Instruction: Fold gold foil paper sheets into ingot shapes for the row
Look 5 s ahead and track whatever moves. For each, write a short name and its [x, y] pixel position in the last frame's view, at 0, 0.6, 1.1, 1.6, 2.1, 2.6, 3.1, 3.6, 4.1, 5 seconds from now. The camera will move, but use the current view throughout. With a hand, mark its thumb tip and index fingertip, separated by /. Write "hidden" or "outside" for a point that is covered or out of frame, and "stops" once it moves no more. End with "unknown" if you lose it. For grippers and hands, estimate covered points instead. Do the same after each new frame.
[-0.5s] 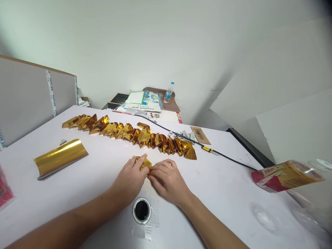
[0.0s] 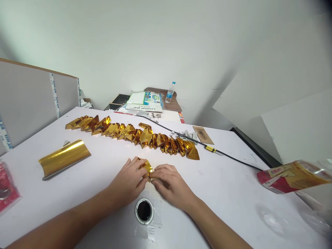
folded gold foil ingot: [147, 168] [147, 169] [146, 170] [144, 174] [143, 175] [143, 172] stops
left hand: [143, 177]/[146, 179] [143, 177]/[146, 177] [140, 177]/[147, 171] [132, 174]/[137, 174] [131, 172]/[133, 179] [132, 180]/[134, 180] [131, 173]/[139, 175] [135, 169]/[138, 170] [133, 171]/[141, 170] [127, 179]/[138, 173]
right hand: [153, 182]/[148, 180] [153, 185]/[147, 184] [153, 186]/[146, 185] [150, 190]/[150, 185] [152, 183]/[150, 180] [153, 177]/[152, 179] [153, 176]/[145, 173] [152, 171]/[148, 173] [149, 175]/[141, 174] [157, 185]/[147, 174]

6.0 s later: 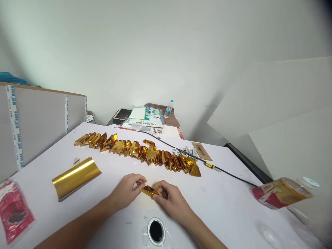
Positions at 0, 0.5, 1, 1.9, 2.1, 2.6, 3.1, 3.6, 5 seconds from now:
folded gold foil ingot: [149, 191] [144, 186] [135, 147] stops
gold foil sheet with pale backing: hidden hidden hidden [84, 175] [82, 171] [131, 169] [146, 186] [148, 183] [153, 181]
left hand: [142, 185]/[147, 182] [140, 180]/[139, 182] [132, 157]/[130, 157] [92, 169]/[89, 168] [87, 182]/[87, 185] [123, 176]/[120, 177] [140, 172]/[130, 178] [142, 174]/[136, 171] [143, 174]/[140, 174]
right hand: [155, 195]/[153, 192] [145, 193]/[151, 196] [140, 176]/[140, 172] [137, 206]/[134, 205] [138, 206]/[135, 206] [147, 205]/[141, 182] [163, 183]/[158, 190] [162, 181]/[155, 177] [163, 175]/[161, 178]

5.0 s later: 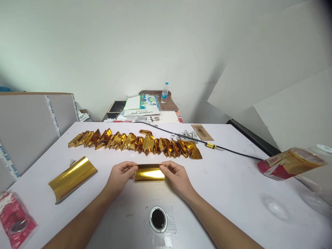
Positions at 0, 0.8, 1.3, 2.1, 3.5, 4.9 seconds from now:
left hand: [138, 168]/[137, 168] [139, 168]/[137, 168] [138, 167]/[137, 168] [137, 169]/[139, 170] [130, 189]/[140, 193] [142, 170]/[144, 169]
right hand: [160, 166]/[159, 168] [160, 166]/[158, 170] [160, 167]/[158, 170] [159, 168]/[159, 173] [159, 189]/[158, 192] [156, 177]/[151, 172]

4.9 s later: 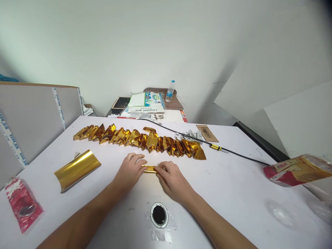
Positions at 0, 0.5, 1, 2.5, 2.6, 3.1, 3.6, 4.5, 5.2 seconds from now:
gold foil sheet with pale backing: [149, 169] [150, 170] [153, 170] [152, 167] [152, 168] [153, 169] [152, 169] [152, 169] [154, 174]
left hand: [145, 166]/[147, 165] [150, 186]/[153, 175] [146, 185]/[151, 174] [142, 174]/[145, 175] [144, 175]/[148, 172] [144, 173]/[144, 175] [143, 169]/[141, 173] [134, 177]/[139, 177] [143, 181]/[151, 180]
right hand: [159, 174]/[154, 168] [158, 178]/[150, 172] [154, 188]/[149, 176] [160, 176]/[154, 176] [160, 177]/[154, 177] [162, 175]/[162, 177] [161, 172]/[161, 175] [161, 176]/[163, 179] [163, 173]/[159, 161]

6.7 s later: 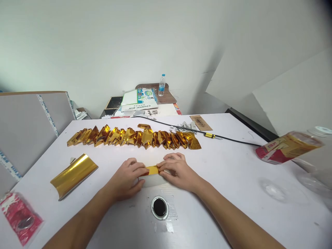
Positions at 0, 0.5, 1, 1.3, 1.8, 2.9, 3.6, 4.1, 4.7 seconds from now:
gold foil sheet with pale backing: [152, 173] [145, 163] [148, 166] [146, 165] [146, 164] [148, 167] stops
left hand: [142, 180]/[149, 173] [138, 177]/[146, 169] [147, 174]/[149, 169] [142, 172]/[146, 173] [144, 174]/[145, 177] [143, 171]/[141, 176] stops
right hand: [161, 172]/[158, 172] [150, 187]/[144, 176] [153, 172]/[149, 170] [148, 181]/[147, 172] [151, 170]/[153, 172] [150, 176]/[148, 175] [152, 180]/[147, 175] [153, 182]/[147, 173] [159, 179]/[152, 175]

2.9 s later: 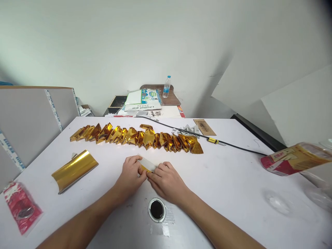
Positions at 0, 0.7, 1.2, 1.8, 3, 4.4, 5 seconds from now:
gold foil sheet with pale backing: [147, 167] [147, 169] [148, 169] [147, 169] [146, 167] [152, 173] [152, 169]
left hand: [142, 171]/[140, 176] [142, 171]/[140, 177] [143, 171]/[140, 176] [143, 171]/[140, 176] [133, 176]/[145, 178] [139, 188]/[156, 173] [148, 184]/[152, 179]
right hand: [150, 177]/[147, 176] [151, 181]/[147, 175] [152, 183]/[147, 174] [158, 181]/[151, 176] [160, 180]/[151, 175] [156, 183]/[153, 172] [153, 179]/[153, 180]

